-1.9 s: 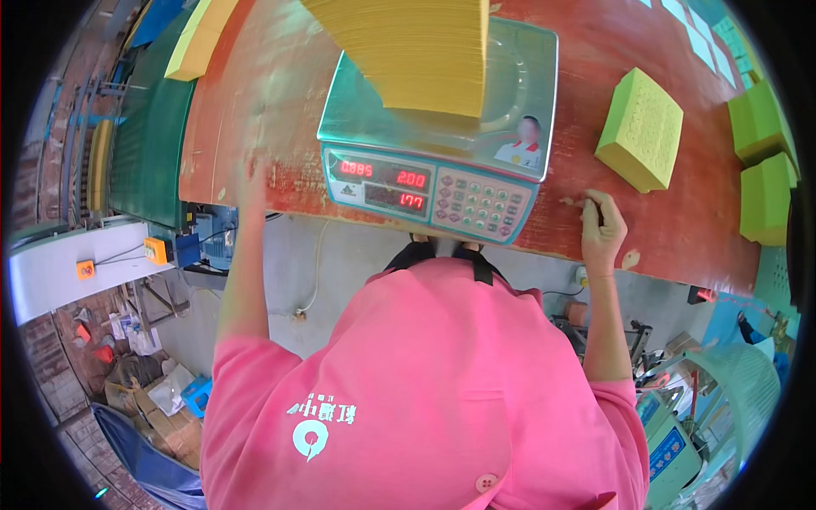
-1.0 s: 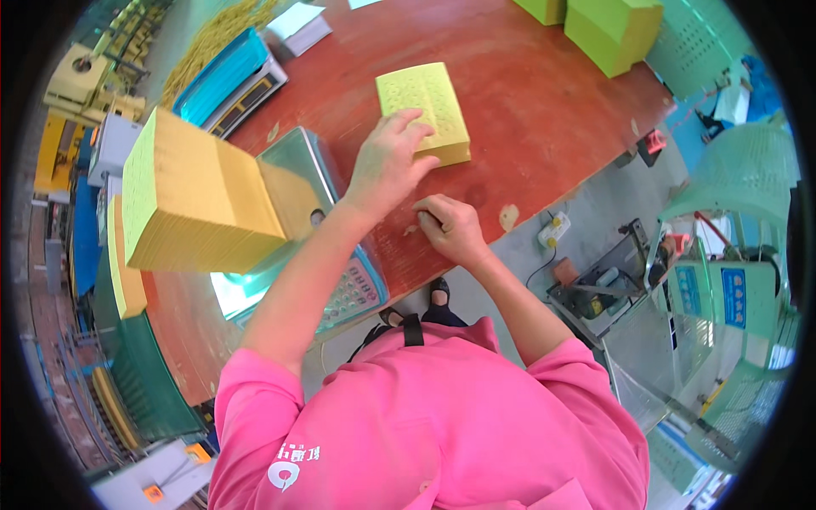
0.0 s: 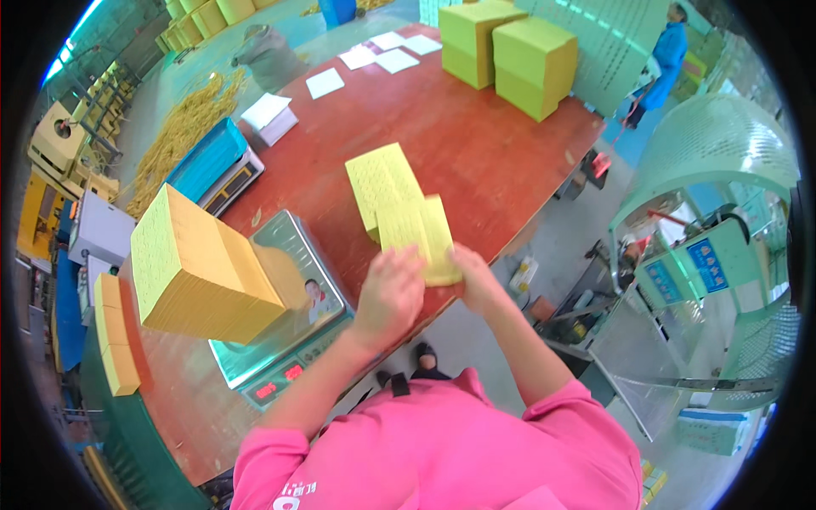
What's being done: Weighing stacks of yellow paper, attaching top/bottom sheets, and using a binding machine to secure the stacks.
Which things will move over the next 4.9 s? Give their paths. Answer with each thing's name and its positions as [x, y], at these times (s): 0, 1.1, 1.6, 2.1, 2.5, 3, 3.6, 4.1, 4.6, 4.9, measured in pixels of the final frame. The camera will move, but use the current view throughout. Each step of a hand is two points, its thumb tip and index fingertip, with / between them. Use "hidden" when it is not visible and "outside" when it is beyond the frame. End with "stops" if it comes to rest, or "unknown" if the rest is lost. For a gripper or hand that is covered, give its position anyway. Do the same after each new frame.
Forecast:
tall yellow paper stack: [201, 272] [201, 272] [201, 272] [201, 272] [201, 272] [223, 296] [227, 299] [389, 185] [438, 86] [434, 58]
thin bunch of yellow sheets: [418, 237] [167, 227] [168, 236] [167, 240] hidden hidden hidden hidden hidden hidden
left hand: [418, 287]/[422, 274] [138, 246]/[143, 265] [142, 252]/[149, 270] [123, 278]/[141, 280] [135, 334]/[153, 330] [113, 274]/[140, 267] [183, 278]/[211, 272] [322, 194]/[351, 200] [413, 76]/[418, 95] [420, 40]/[416, 63]
right hand: [449, 250]/[433, 247] [178, 219]/[178, 184] [185, 224]/[182, 196] [210, 202]/[209, 187] [316, 220]/[309, 214] [221, 206]/[221, 214] [354, 329]/[343, 338] [470, 241]/[453, 234] [468, 115]/[453, 124] [461, 96]/[463, 95]

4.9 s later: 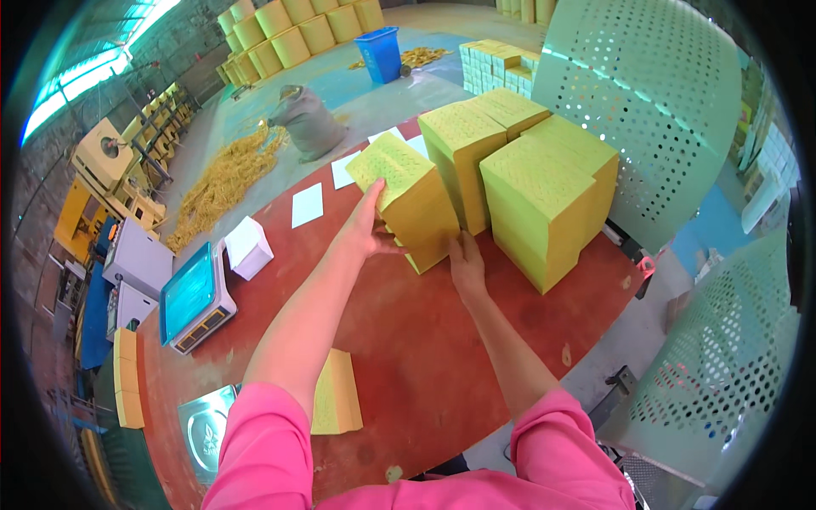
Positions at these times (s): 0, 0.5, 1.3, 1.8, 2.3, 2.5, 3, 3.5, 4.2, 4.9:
tall yellow paper stack: [405, 201] [418, 182] [412, 195] stops
yellow paper block: [129, 408] [129, 408] [129, 408] [129, 408] [129, 408] [129, 408] [135, 413] [170, 447] [195, 464] outside
yellow paper block: [125, 374] [125, 374] [125, 374] [125, 374] [125, 374] [125, 374] [127, 376] [153, 402] [165, 422] [165, 422]
left hand: [383, 179]/[393, 199] [399, 158]/[411, 179] [161, 476]/[171, 473] [152, 493]/[160, 492] [121, 421]/[128, 420] [118, 395]/[127, 392] [124, 386]/[132, 381] [154, 413]/[159, 395] [176, 452]/[177, 446] [199, 509]/[200, 497]
right hand: [451, 242]/[459, 232] [453, 248]/[453, 239] [220, 471]/[210, 469] outside/[216, 506] [209, 481]/[199, 472] [209, 484]/[201, 476] [209, 485]/[202, 476] [206, 485]/[198, 479] outside outside

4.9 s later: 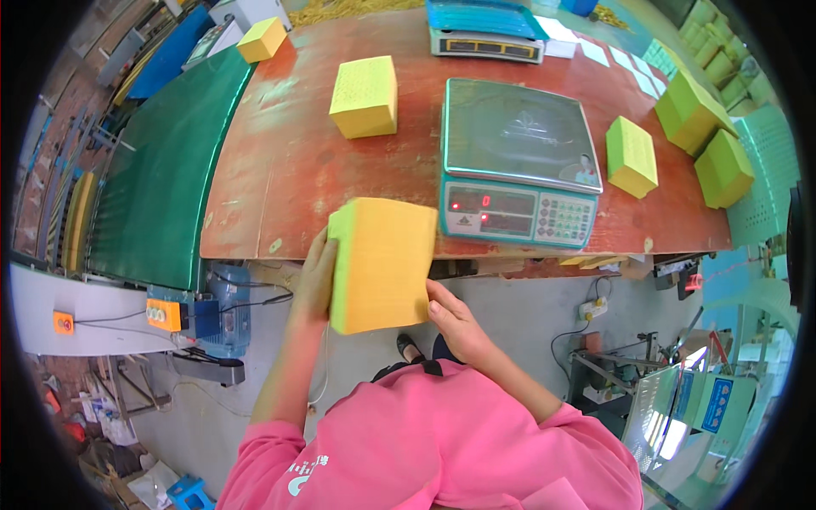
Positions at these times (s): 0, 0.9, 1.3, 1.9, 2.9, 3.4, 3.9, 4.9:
yellow paper block: [380, 265] [537, 96] [529, 109] [529, 109] [529, 109] [529, 109] [529, 109] [527, 142]
yellow paper block: [365, 97] [365, 97] [373, 95] [350, 211] [314, 268] [508, 46] [551, 56] [532, 58]
left hand: [334, 242]/[333, 225] [492, 140]/[501, 139] [388, 86]/[345, 58] [326, 250]/[360, 207] [291, 286]/[304, 272] [447, 26]/[459, 35] [531, 15]/[513, 35] [489, 78]/[490, 77]
right hand: [428, 306]/[413, 284] [554, 109]/[553, 85] [553, 130]/[553, 95] [368, 189]/[365, 150] [342, 277]/[357, 249] [568, 87]/[546, 83] [577, 79]/[562, 85] [570, 73]/[545, 67]

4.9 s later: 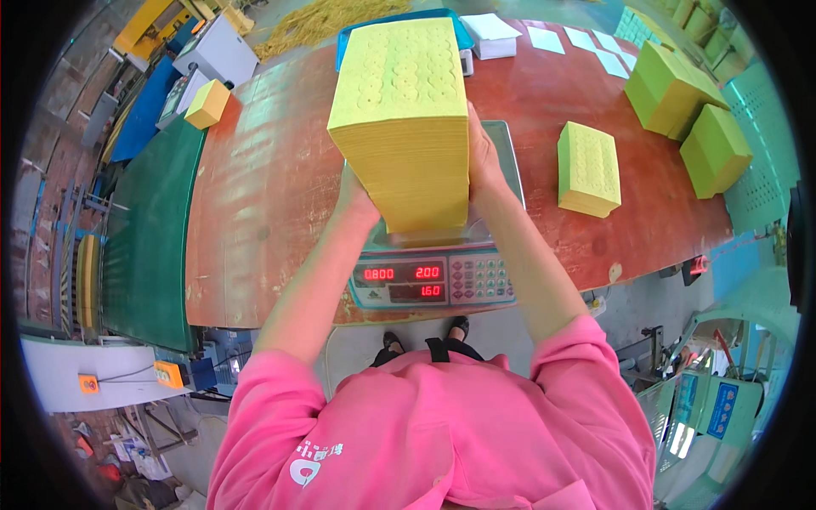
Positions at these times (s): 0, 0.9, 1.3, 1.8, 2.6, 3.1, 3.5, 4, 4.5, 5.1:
yellow paper block: [423, 204] [430, 185] stops
thin bunch of yellow sheets: hidden [596, 162] [596, 162] [596, 162] [586, 156] [594, 161] [599, 227] [459, 28] [404, 53] [410, 65]
left hand: [372, 138]/[385, 129] [278, 286]/[260, 272] [280, 283]/[261, 269] [384, 288]/[381, 263] [584, 196]/[587, 181] [594, 198]/[596, 194] [586, 252]/[568, 216] [405, 33]/[407, 66] [355, 55]/[343, 84] [355, 70]/[352, 99]
right hand: [469, 102]/[449, 96] [578, 241]/[575, 232] [577, 239]/[575, 232] [574, 245]/[574, 239] [553, 263]/[555, 257] [577, 251]/[569, 244] [610, 259]/[606, 243] [544, 57]/[530, 30] [453, 54]/[459, 23] [464, 76]/[465, 47]

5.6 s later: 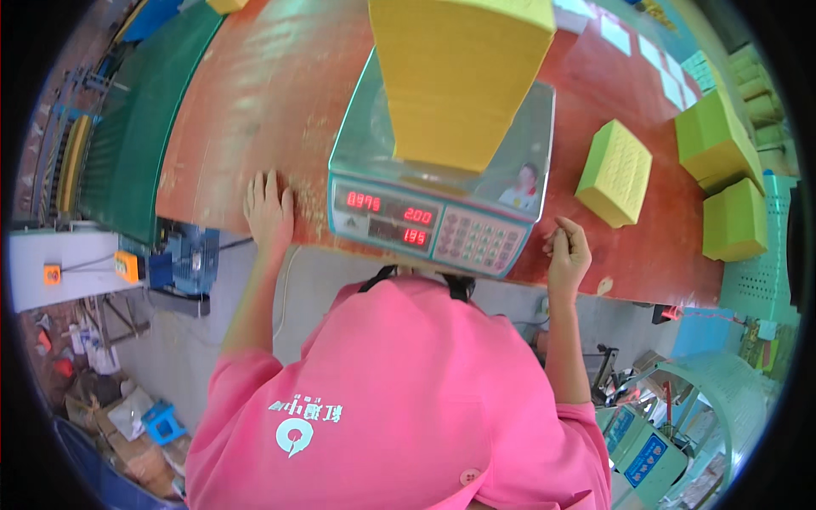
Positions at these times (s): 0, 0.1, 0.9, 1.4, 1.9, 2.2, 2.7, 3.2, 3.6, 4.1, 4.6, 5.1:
yellow paper block: [449, 130] [449, 130] [449, 130] [442, 134] [508, 186] [517, 215] [668, 266] [688, 218] [692, 222] [699, 223] hidden hidden
yellow paper block: [459, 48] [459, 48] [459, 48] [457, 23] [539, 105] [564, 153] [724, 246] [743, 205] [753, 210] [755, 221] hidden hidden
left hand: [284, 193]/[269, 174] [289, 190]/[273, 170] [275, 179]/[263, 164] outside [468, 41]/[469, 74] [515, 75]/[505, 101] [689, 201]/[671, 206] [731, 179]/[708, 179] [734, 185]/[713, 183] [700, 224]/[683, 199] [325, 336]/[333, 307] [220, 299]/[237, 291]
right hand: [559, 230]/[556, 221] [554, 236]/[551, 227] [565, 223]/[562, 214] [515, 34]/[478, 39] [526, 236]/[506, 233] [506, 236]/[476, 217] [675, 265]/[667, 247] [698, 241]/[693, 233] [685, 246]/[689, 241] [691, 252]/[691, 243] [530, 233]/[517, 232] [321, 248]/[311, 251]

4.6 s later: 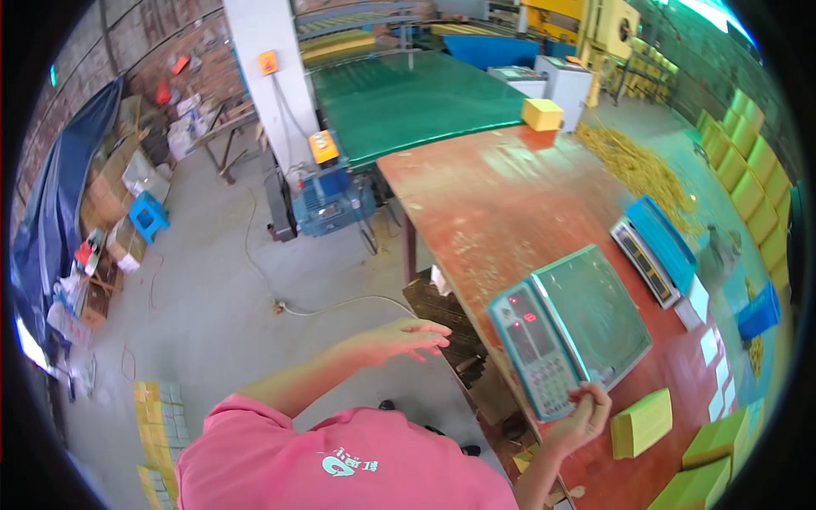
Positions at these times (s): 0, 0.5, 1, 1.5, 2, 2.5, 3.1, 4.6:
yellow paper block: [542, 115] [542, 115] [542, 115] [542, 115] [540, 112] [556, 134] [588, 184] [588, 184]
left hand: [437, 337]/[448, 333] [376, 248]/[384, 259] [406, 157]/[411, 166] [480, 88]/[482, 95] [539, 99]/[537, 107] [552, 132]/[549, 140] [536, 194]/[549, 185] [291, 454]/[296, 470]
right hand: [591, 395]/[587, 388] [472, 303]/[466, 297] [439, 236]/[441, 227] [464, 235]/[477, 226] [467, 241]/[480, 237] [462, 245]/[477, 238] [455, 227]/[464, 223] [272, 385]/[275, 380]

